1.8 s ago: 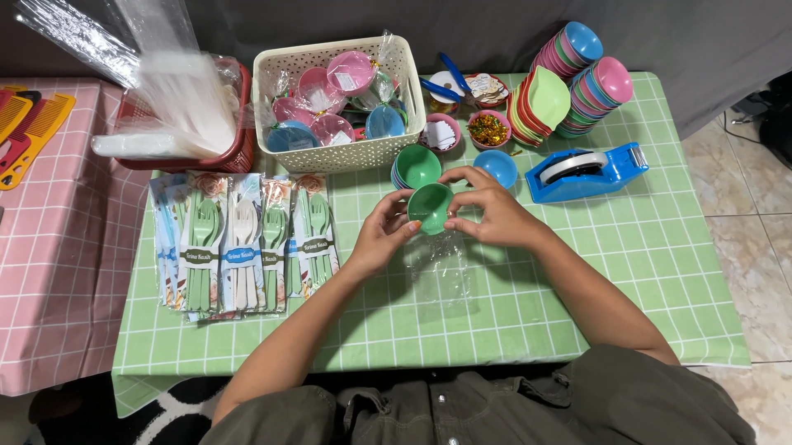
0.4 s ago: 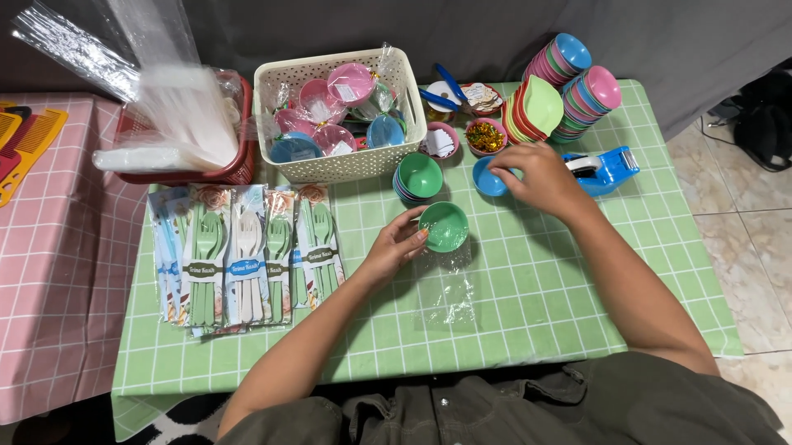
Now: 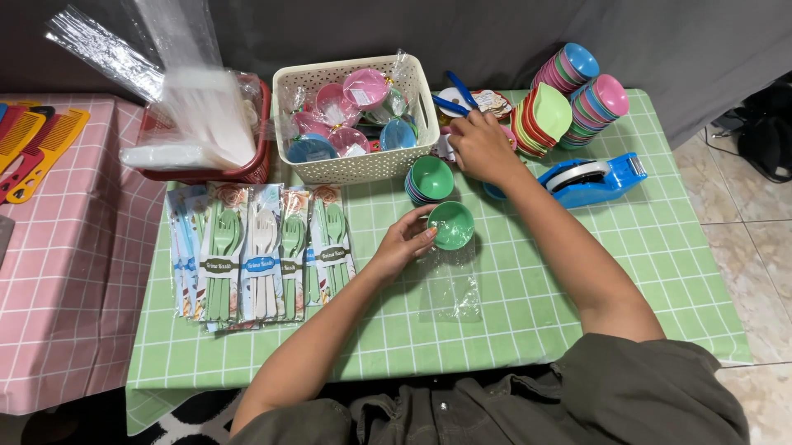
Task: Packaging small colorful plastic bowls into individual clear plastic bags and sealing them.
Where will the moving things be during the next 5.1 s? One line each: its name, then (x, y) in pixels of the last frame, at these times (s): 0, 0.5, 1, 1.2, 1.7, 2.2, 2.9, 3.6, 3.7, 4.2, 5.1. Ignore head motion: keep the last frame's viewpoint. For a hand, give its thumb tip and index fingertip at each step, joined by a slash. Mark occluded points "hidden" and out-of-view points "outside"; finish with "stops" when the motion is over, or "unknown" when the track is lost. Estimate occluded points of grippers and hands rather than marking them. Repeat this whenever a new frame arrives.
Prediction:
small green plastic bowl: (450, 226) (452, 227) (449, 221) (445, 220) (442, 214) (439, 210) (439, 221) (435, 234) (430, 240) (423, 256) (431, 245)
clear plastic bag: (450, 274) (451, 276) (454, 272) (455, 270) (454, 266) (450, 262) (451, 261) (442, 265) (428, 267) (419, 264) (431, 246)
small white paper label: hidden (455, 144) (464, 179) (440, 204) (438, 214) (439, 209) (437, 219) (432, 233) (427, 240) (417, 254) (426, 241)
left hand: (436, 230)/(435, 206) (437, 232)/(436, 206) (431, 228)/(429, 201) (430, 227)/(426, 201) (427, 223)/(423, 197) (422, 220)/(420, 193) (422, 218)/(425, 196) (410, 211)/(408, 215) (408, 209)/(405, 212) (408, 209)/(403, 212) (419, 215)/(427, 204)
right hand: (456, 148)/(453, 142) (462, 145)/(465, 138) (469, 175)/(468, 168) (449, 204)/(446, 196) (440, 206)/(438, 206) (456, 204)/(448, 197) (451, 209)/(450, 211) (441, 214)/(442, 217) (437, 220)/(437, 224) (424, 244)/(427, 231) (435, 217)/(437, 213)

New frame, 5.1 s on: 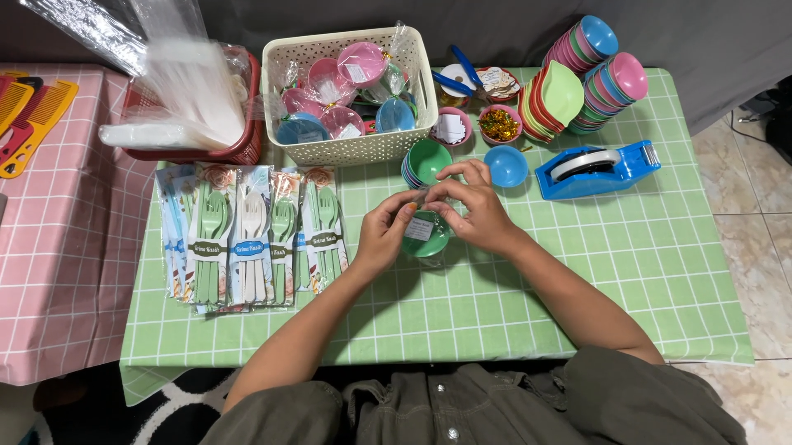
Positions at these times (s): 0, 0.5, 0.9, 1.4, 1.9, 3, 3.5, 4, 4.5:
small green plastic bowl: (423, 234) (415, 223) (419, 223) (423, 235) (422, 215) (417, 222) (417, 230) (418, 239) (422, 246)
clear plastic bag: (423, 235) (416, 213) (418, 217) (419, 228) (419, 213) (417, 217) (417, 224) (418, 234) (422, 240)
small white paper label: (418, 229) (408, 217) (417, 221) (423, 234) (417, 218) (413, 221) (417, 229) (416, 239) (421, 246)
left hand: (412, 201)/(422, 190) (396, 194)/(403, 193) (393, 195)/(384, 181) (378, 191)/(366, 210) (410, 209)/(410, 186) (404, 197)/(408, 191) (418, 204)/(414, 196) (417, 204)/(417, 207) (419, 208)/(424, 207)
right hand: (428, 204)/(430, 201) (457, 171)/(463, 152) (424, 211)/(420, 186) (426, 228)/(420, 203) (426, 204)/(421, 183) (431, 192)/(413, 187) (429, 198)/(414, 199) (426, 201)/(410, 209) (422, 212)/(419, 222)

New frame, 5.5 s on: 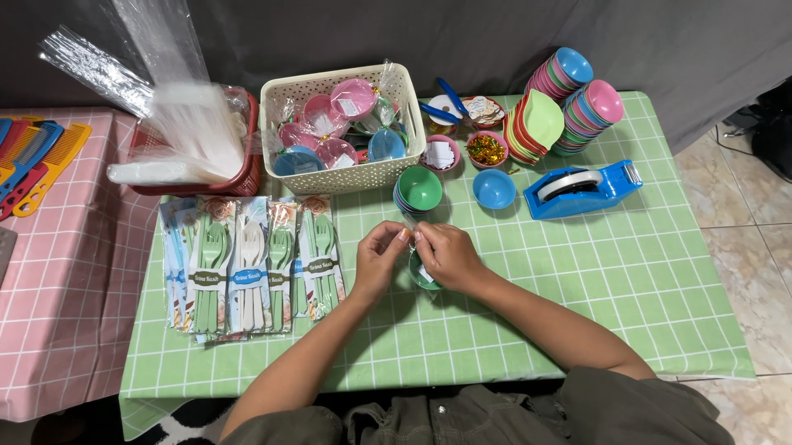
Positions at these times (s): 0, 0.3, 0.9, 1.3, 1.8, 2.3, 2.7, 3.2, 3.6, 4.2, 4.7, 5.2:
small green plastic bowl: (426, 268) (427, 267) (428, 266) (430, 267) (427, 267) (434, 276) (438, 283) (425, 294) (425, 272) (419, 251) stops
clear plastic bag: (424, 266) (426, 264) (426, 262) (427, 263) (426, 261) (432, 270) (437, 278) (424, 286) (424, 267) (418, 249) stops
small white paper label: (426, 272) hidden hidden hidden hidden hidden (439, 288) (424, 297) (424, 275) (419, 256) stops
left hand: (408, 232)/(410, 232) (407, 231)/(411, 233) (409, 233)/(408, 226) (408, 233)/(407, 221) (422, 250)/(407, 206) (427, 262)/(427, 251) (423, 261)/(436, 270) (429, 255)/(444, 272) (417, 246)/(429, 251) (400, 224)/(412, 222) stops
right hand: (418, 235)/(420, 245) (414, 238)/(414, 242) (417, 238)/(421, 248) (410, 245)/(416, 253) (424, 236)/(411, 253) (414, 241)/(394, 239) (414, 249)/(405, 252) (414, 253)/(402, 259) (457, 207)/(446, 207) (518, 168)/(511, 163) (494, 148)/(479, 144) (490, 143)/(489, 141)

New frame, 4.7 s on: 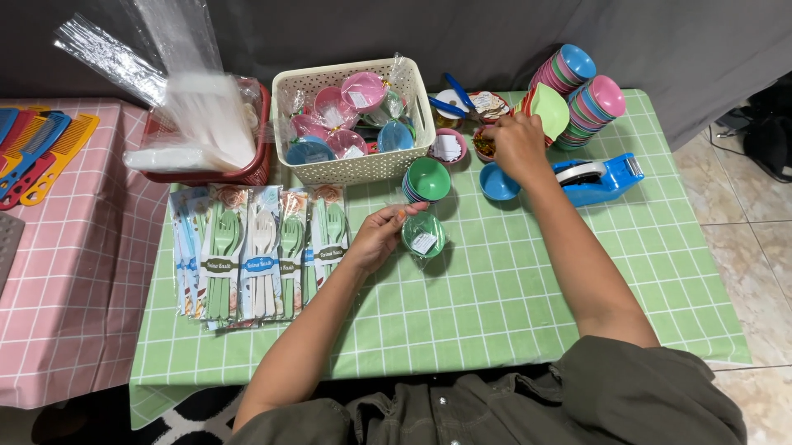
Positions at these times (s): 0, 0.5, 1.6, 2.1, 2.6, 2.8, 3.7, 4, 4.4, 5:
small green plastic bowl: (423, 235) (425, 238) (428, 239) (423, 237) (422, 248) (423, 255) (406, 238) (406, 237) (410, 225) (417, 230)
gold twist tie: hidden (491, 132) (424, 206) (412, 214) (416, 225) (416, 231) (417, 222) (412, 217) (419, 213) (418, 207)
left hand: (404, 211)/(416, 210) (408, 212)/(419, 213) (414, 212)/(422, 207) (411, 210)/(410, 201) (416, 225)/(407, 196) (419, 231)/(411, 194) (417, 223)/(405, 201) (402, 216)/(400, 198) (419, 223)/(409, 203) (415, 216)/(415, 210)
right hand: (500, 141)/(486, 137) (496, 136)/(495, 134) (432, 209)/(434, 204) (416, 221)/(418, 214) (415, 234)/(417, 210) (419, 237)/(416, 215) (418, 223)/(418, 218) (417, 224)/(417, 219) (419, 216)/(422, 211) (420, 211)/(424, 206)

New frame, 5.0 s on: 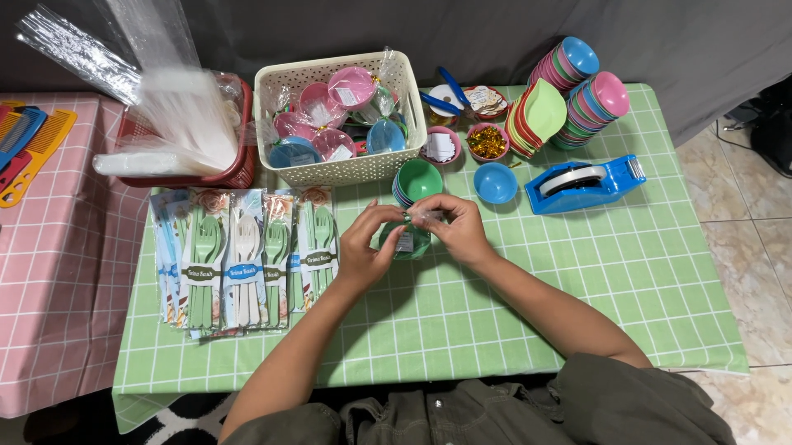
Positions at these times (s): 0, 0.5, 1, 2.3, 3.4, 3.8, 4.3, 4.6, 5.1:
small green plastic bowl: (406, 240) (408, 245) (407, 258) (411, 241) (407, 250) stops
clear plastic bag: (408, 235) (409, 240) (407, 253) (414, 235) (408, 244) (407, 246) (407, 247) (409, 242) (411, 241)
small white paper label: (405, 242) (403, 247) (403, 260) hidden (408, 255) (405, 254) stops
gold twist tie: (407, 216) (405, 220) (400, 233) (414, 212) (416, 231) hidden hidden hidden (408, 228)
left hand: (403, 226)/(404, 219) (399, 223)/(401, 221) (401, 233)/(403, 224) (414, 234)/(421, 223) (415, 233)/(408, 227) (400, 220)/(398, 221) (396, 221)/(393, 221) (401, 228)/(398, 215) (403, 226)/(399, 218)
right hand: (409, 220)/(413, 215) (405, 222)/(412, 216) (404, 232)/(405, 232) (423, 201)/(421, 193) (422, 202)/(421, 206) (395, 240)/(406, 202) (401, 231)/(405, 199) (408, 220)/(409, 197) (405, 229)/(403, 203)

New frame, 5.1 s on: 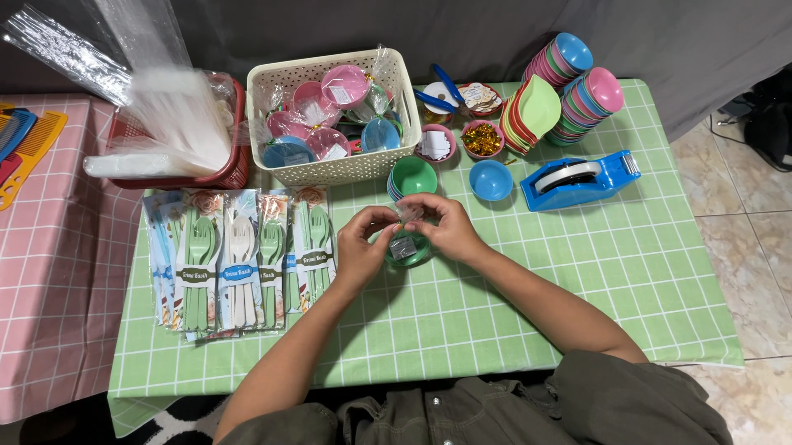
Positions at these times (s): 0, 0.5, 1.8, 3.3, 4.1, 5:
right hand: (401, 227)/(399, 201) (405, 221)/(406, 215) (404, 227)/(408, 222) (406, 226)/(411, 219) (406, 225)/(410, 223) (415, 218)/(410, 218)

